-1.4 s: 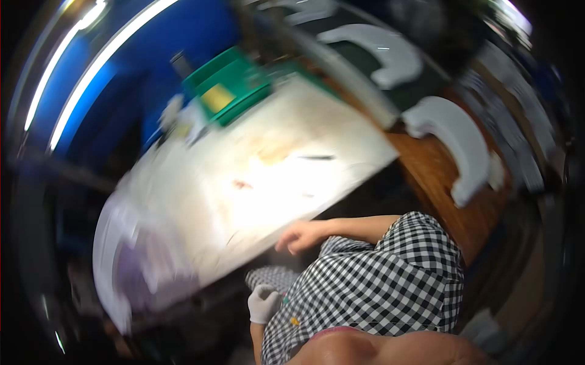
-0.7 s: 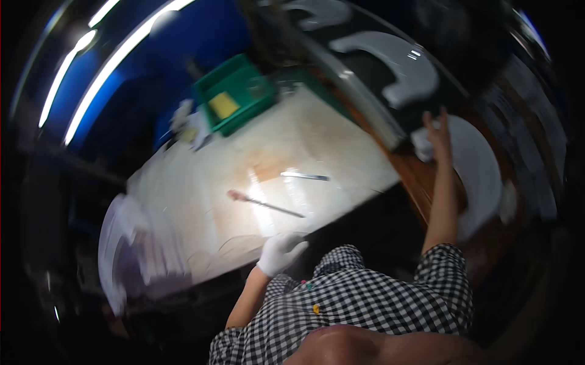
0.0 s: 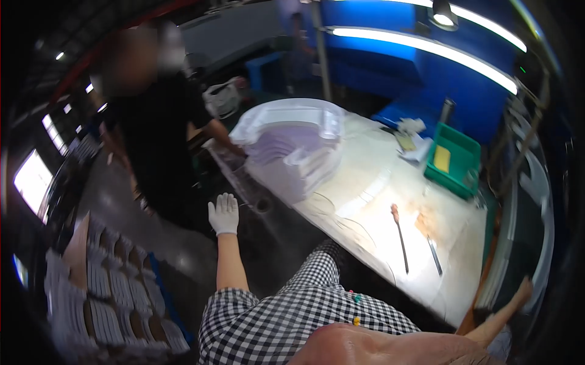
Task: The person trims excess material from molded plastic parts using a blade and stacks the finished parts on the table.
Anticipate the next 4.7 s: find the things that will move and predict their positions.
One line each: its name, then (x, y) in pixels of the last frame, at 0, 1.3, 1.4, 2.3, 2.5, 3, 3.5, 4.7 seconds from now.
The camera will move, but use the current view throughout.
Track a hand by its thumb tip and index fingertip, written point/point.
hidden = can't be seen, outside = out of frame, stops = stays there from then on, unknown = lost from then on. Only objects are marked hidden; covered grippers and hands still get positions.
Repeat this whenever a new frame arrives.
white U-shaped plastic tray: (543, 205) (271, 223) (255, 229) (276, 240) (273, 242) (279, 243) (338, 230) (393, 187)
long file with wrapped end: (400, 237) (400, 237) (400, 237) (400, 237) (400, 237) (404, 225) (418, 226) (469, 231)
left hand: (210, 203)/(222, 195) (260, 248)/(253, 230) (249, 257)/(243, 239) (272, 260)/(273, 250) (270, 255)/(270, 238) (277, 255)/(280, 247) (337, 230)/(344, 223) (421, 202)/(419, 203)
right hand: (527, 275)/(530, 279) (405, 234)/(402, 214) (400, 218)/(409, 184) (373, 225)/(375, 204) (458, 296)/(425, 287) (398, 227)/(398, 231) (419, 227)/(421, 228) (476, 240)/(475, 236)

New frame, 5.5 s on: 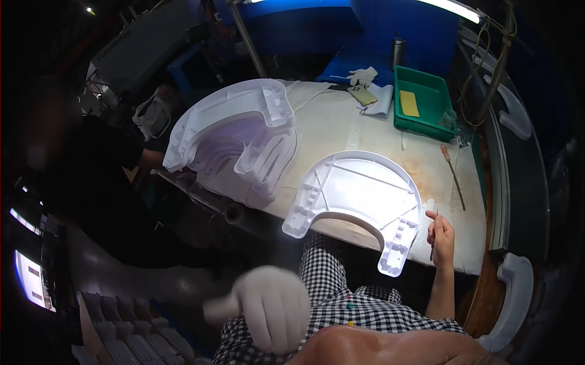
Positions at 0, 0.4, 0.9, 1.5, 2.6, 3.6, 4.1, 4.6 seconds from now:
slim metal trimming blade: (433, 237) (416, 240) (406, 246) (407, 254) (432, 212) (439, 223) stops
left hand: (233, 278)/(277, 290) (299, 276)/(296, 297) (304, 283)/(298, 304) (316, 282)/(308, 304) (286, 241)/(319, 225) (313, 268)/(307, 286) (303, 262)/(309, 278) (139, 250)/(146, 216)
right hand: (438, 217)/(426, 216) (420, 231)/(411, 231) (409, 236)/(402, 237) (400, 253)/(400, 247) (429, 215)/(440, 203) (436, 253)/(426, 274) (435, 247)/(426, 265) (502, 140)/(487, 122)

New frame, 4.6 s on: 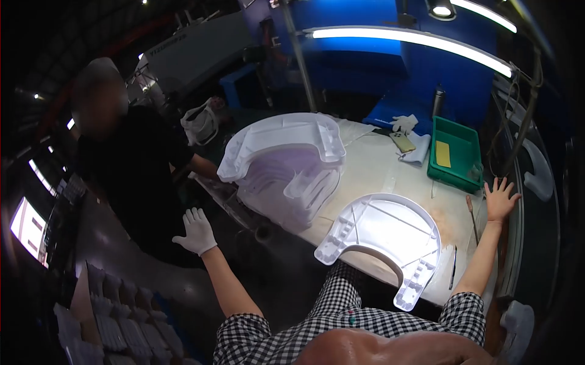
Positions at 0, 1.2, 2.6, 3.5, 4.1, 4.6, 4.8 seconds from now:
white U-shaped plastic tray: (388, 230) (388, 230) (388, 230) (399, 234) (405, 212) (400, 202) (399, 201)
slim metal trimming blade: (453, 268) (453, 268) (453, 268) (456, 258) (480, 258) (488, 226) (489, 224)
left hand: (172, 241)/(186, 212) (255, 213)/(258, 234) (327, 301)/(318, 315) (398, 277)/(414, 261) (452, 236)/(455, 228) (455, 218)/(454, 212) (455, 218)/(454, 214)
right hand: (519, 192)/(509, 175) (482, 167)/(477, 187) (366, 295)/(374, 314) (455, 258)/(461, 258) (478, 254)/(482, 242) (485, 224)/(490, 209) (486, 222)/(488, 211)

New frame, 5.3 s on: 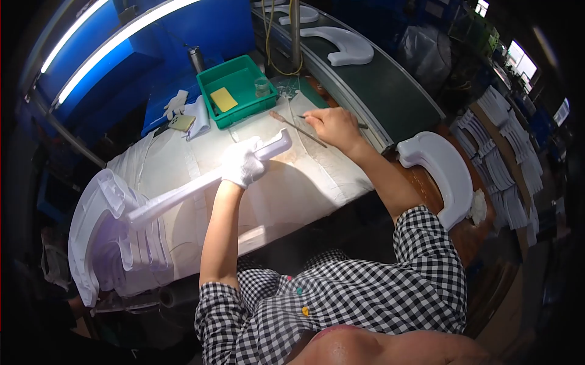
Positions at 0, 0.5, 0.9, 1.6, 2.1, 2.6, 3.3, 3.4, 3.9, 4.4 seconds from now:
white U-shaped plastic tray: (206, 181) (229, 188) (228, 187) (228, 186) (230, 200) (263, 222) (256, 223) (257, 223) (259, 223) (261, 228)
slim metal trimming blade: (333, 121) (305, 192) (302, 195) (309, 206) (304, 241) (277, 207) (267, 207) (267, 207) (266, 200) (297, 173)
left hand: (261, 152)/(261, 150) (268, 207)/(272, 194) (266, 205)/(264, 200) (264, 204)/(263, 200) (240, 217)/(241, 218) (259, 229)/(257, 229) (261, 227)/(256, 231) (262, 227)/(255, 232) (261, 227)/(254, 233) (244, 234)/(244, 230)
right hand: (310, 120)/(308, 115) (301, 192)/(300, 192) (291, 200)/(289, 198) (301, 214)/(294, 211) (297, 244)/(306, 244) (269, 216)/(265, 212) (264, 221)/(260, 218) (264, 222)/(260, 218) (262, 211)/(257, 205) (296, 169)/(292, 173)

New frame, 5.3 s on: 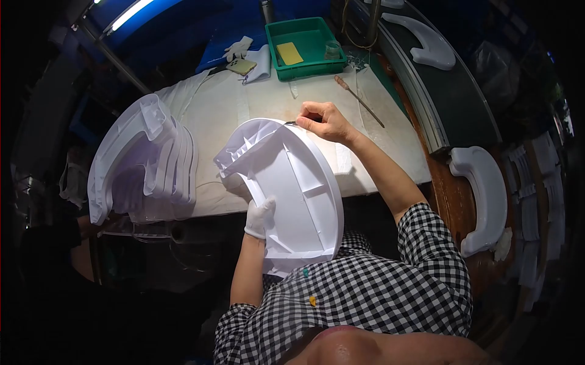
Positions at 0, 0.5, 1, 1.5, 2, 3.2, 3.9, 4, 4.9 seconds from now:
white U-shaped plastic tray: (291, 190) (292, 193) (291, 191) (293, 175) (292, 175) (284, 156) (286, 153) (288, 153) (270, 163)
slim metal trimming blade: (306, 121) (336, 154) (367, 218) (359, 147) (364, 151) stops
long file with wrapped end: (360, 100) (360, 100) (360, 100) (360, 100) (320, 88) (311, 117) (261, 155) (267, 156) (357, 109)
left hand: (272, 198)/(277, 188) (273, 199)/(275, 187) (274, 193)/(277, 186) (275, 179)/(274, 176) (276, 181)/(275, 180) (291, 171)/(283, 181) (293, 176)/(292, 178) (285, 171)/(289, 173) (278, 180)/(275, 192)
right hand: (298, 123)/(305, 125) (328, 155)/(338, 154) (349, 231)/(356, 227) (346, 133)/(351, 129) (311, 88)/(311, 88) (306, 120)/(300, 113) (263, 167)/(249, 159) (266, 162)/(254, 155) (340, 144)/(346, 131)

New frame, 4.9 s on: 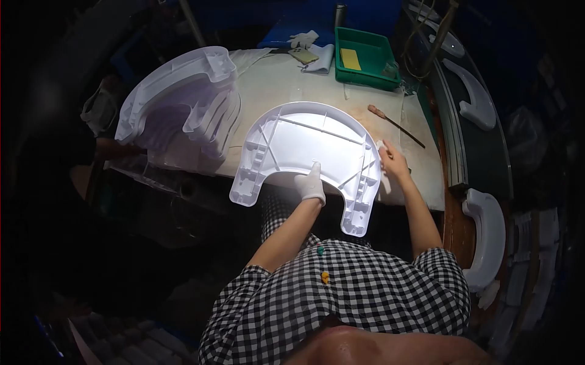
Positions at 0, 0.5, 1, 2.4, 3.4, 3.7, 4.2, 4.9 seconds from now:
white U-shaped plastic tray: (313, 146) (265, 52) (172, 54) (162, 80) stops
left hand: (316, 163)/(308, 175) (264, 115)/(257, 101) (127, 130)/(103, 134) (113, 185)/(133, 153) (297, 217)/(300, 236) (300, 222)/(302, 242) (305, 223)/(306, 244) (291, 226)/(293, 225)
right hand: (379, 151)/(385, 142) (362, 105)/(349, 101) (231, 38)/(227, 43) (262, 88)/(230, 124) (287, 210)/(304, 229) (293, 216)/(310, 235) (301, 217)/(311, 237) (293, 228)/(298, 229)

